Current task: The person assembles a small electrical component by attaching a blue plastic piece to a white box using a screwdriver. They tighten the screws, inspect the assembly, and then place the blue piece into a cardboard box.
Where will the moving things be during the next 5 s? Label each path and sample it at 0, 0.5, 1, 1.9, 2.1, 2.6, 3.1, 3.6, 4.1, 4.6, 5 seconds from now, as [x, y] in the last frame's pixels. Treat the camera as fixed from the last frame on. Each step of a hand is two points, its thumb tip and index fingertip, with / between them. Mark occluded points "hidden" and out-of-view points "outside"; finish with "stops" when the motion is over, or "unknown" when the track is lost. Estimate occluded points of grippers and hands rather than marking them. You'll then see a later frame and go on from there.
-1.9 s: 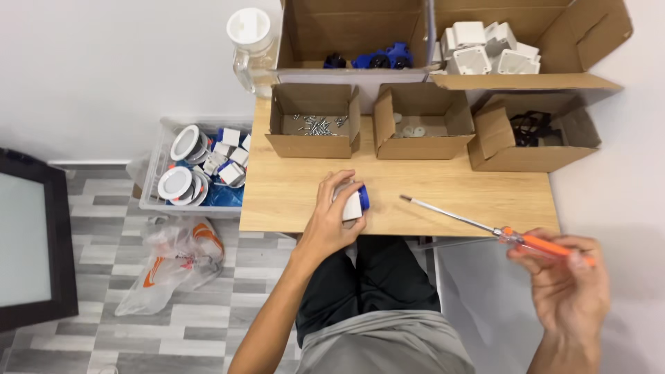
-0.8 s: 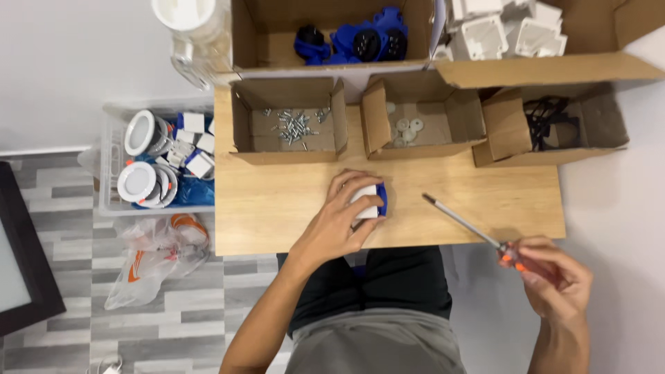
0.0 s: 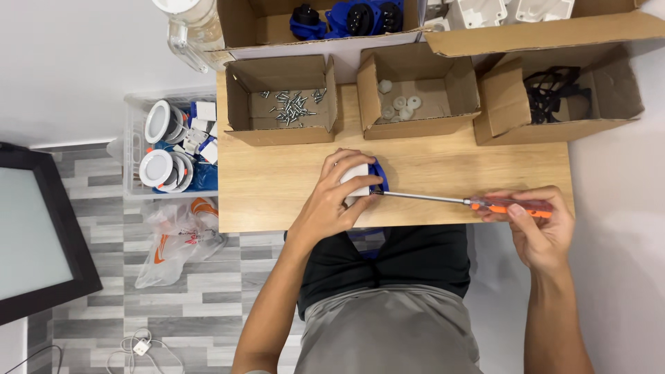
right hand: [512, 208]/[515, 201] [508, 200]/[512, 194] [512, 198]/[515, 194] [514, 189]/[512, 191] [517, 195]/[513, 199] [525, 204]/[518, 202] [522, 198]/[517, 203] [523, 196]/[516, 203] [521, 192]/[513, 199] [521, 189]/[501, 208] [507, 209]/[509, 243]

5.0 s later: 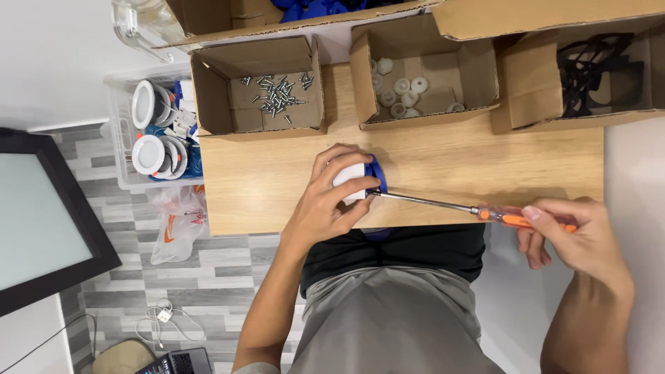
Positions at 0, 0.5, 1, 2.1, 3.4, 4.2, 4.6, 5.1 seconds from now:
orange-handled screwdriver: [476, 211] [478, 214] [474, 185] [476, 196] [470, 200] [473, 203] [470, 206] [479, 206]
white plastic socket box: [350, 180] [351, 178] [351, 180] [348, 182] [360, 190] [363, 194] [359, 195] [357, 196]
blue socket with flip lid and black back: [376, 175] [378, 173] [376, 176] [367, 182] [383, 184] [385, 188] [382, 188] [378, 190]
left hand: [373, 191]/[378, 185] [372, 189]/[380, 183] [374, 192]/[379, 185] [361, 202]/[364, 192] [372, 202]/[377, 201] [380, 205]/[378, 206] [374, 202]/[376, 203] [370, 206]/[374, 204]
right hand: [523, 211]/[523, 246] [528, 229]/[519, 221] [514, 198]/[512, 173] [528, 191]/[511, 185] [516, 212]/[531, 192] [518, 214]/[534, 199] [528, 194]/[515, 186] [529, 220]/[552, 214]

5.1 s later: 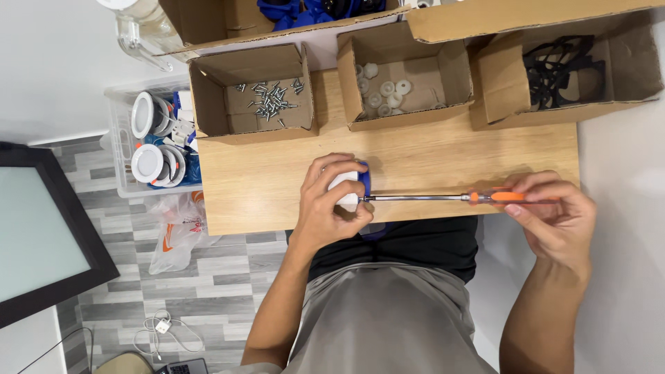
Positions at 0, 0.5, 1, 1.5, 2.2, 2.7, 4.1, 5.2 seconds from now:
orange-handled screwdriver: [462, 197] [468, 197] [468, 198] [476, 204] [486, 169] [462, 167] stops
white plastic socket box: [345, 188] [343, 188] [345, 187] [345, 187] [346, 184] [341, 189] [321, 183] [306, 175]
blue socket with flip lid and black back: [365, 182] [363, 182] [364, 181] [365, 181] [366, 180] [365, 187] [375, 192] [389, 203]
small metal screw: [363, 198] [362, 199] [363, 199] [364, 200] [363, 197] [276, 109] hidden hidden
left hand: [358, 198]/[362, 195] [358, 197]/[360, 195] [358, 196]/[362, 194] [361, 196]/[362, 194] [363, 192]/[366, 193] [274, 110]/[276, 102] [322, 190]/[324, 161] [380, 188]/[388, 185]
right hand: [509, 209]/[530, 201] [513, 204]/[523, 191] [534, 175]/[519, 170] [531, 225]/[555, 216] [536, 193]/[567, 192] [502, 186]/[523, 174] [380, 210]/[385, 168] [377, 213]/[402, 173]

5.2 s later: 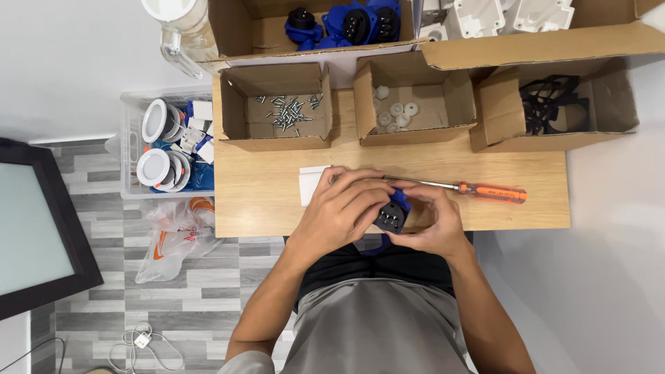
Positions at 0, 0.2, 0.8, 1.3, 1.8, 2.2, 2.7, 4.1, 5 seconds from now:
blue socket with flip lid and black back: [393, 213] [399, 213] [427, 209] [416, 194] [423, 226] [430, 258] [464, 265] [481, 250] [387, 200]
black rubber gasket: hidden hidden hidden [572, 174] [501, 209] [501, 209] [496, 204] hidden hidden
left hand: [384, 200]/[392, 198] [388, 200]/[395, 201] [416, 196]/[419, 196] [518, 180]/[523, 179] [510, 200]/[510, 196] [452, 199]/[459, 185] [459, 197]/[465, 188] [450, 225]/[458, 206] [365, 192]/[392, 173]
right hand: [379, 226]/[404, 189] [383, 229]/[411, 191] [388, 221]/[418, 179] [386, 217]/[407, 188] [387, 214]/[401, 193] [398, 268]/[415, 230] [425, 274]/[450, 237] [435, 256]/[482, 224] [435, 208]/[452, 186]

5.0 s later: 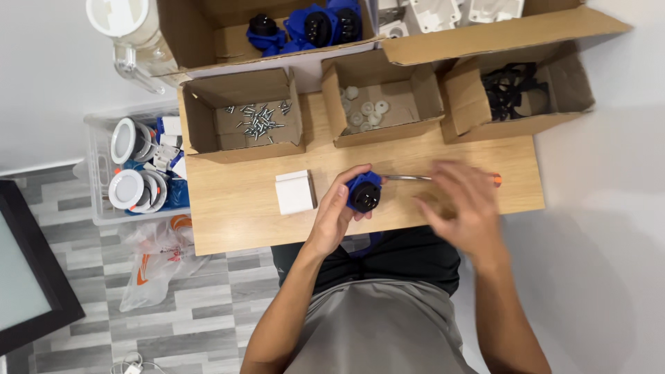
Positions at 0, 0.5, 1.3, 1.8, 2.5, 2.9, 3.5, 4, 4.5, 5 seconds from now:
orange-handled screwdriver: [426, 178] [441, 197] [425, 241] [428, 249] [423, 253] [425, 248] [422, 248] [420, 249] [422, 250] [420, 257]
left hand: [343, 188]/[368, 166] [336, 187]/[353, 181] [348, 184]/[364, 184] [355, 186]/[369, 191] stops
right hand: [413, 197]/[427, 173] [456, 208]/[454, 193] [441, 255]/[431, 238] [442, 273]/[432, 245] [434, 274]/[427, 250] [441, 263]/[432, 247] [438, 268]/[429, 248] [437, 273]/[427, 248] [439, 268]/[431, 250] [437, 284]/[426, 253]

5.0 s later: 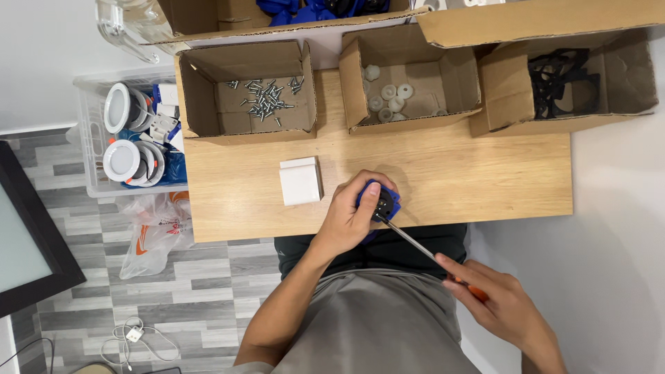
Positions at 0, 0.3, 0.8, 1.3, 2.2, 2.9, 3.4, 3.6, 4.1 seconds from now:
orange-handled screwdriver: [433, 258] [429, 260] [429, 255] [429, 254] [456, 208] [441, 177] stops
blue socket with flip lid and black back: [382, 202] [382, 202] [383, 205] [383, 204] [371, 178] [383, 194] [384, 186] [388, 186] [394, 190]
left hand: [377, 185]/[390, 190] [376, 184]/[391, 191] [374, 187]/[391, 192] [373, 186]/[389, 191] [349, 177]/[370, 163] [397, 223]/[385, 165] [402, 210]/[377, 153] [402, 205]/[384, 156] [412, 218]/[392, 166]
right hand: [450, 286]/[441, 254] [445, 288]/[436, 257] [447, 283]/[438, 256] [443, 277]/[436, 254] [464, 220]/[463, 209] [453, 190]/[445, 173] [404, 195]/[395, 158] [412, 193]/[399, 165] [408, 201]/[402, 163]

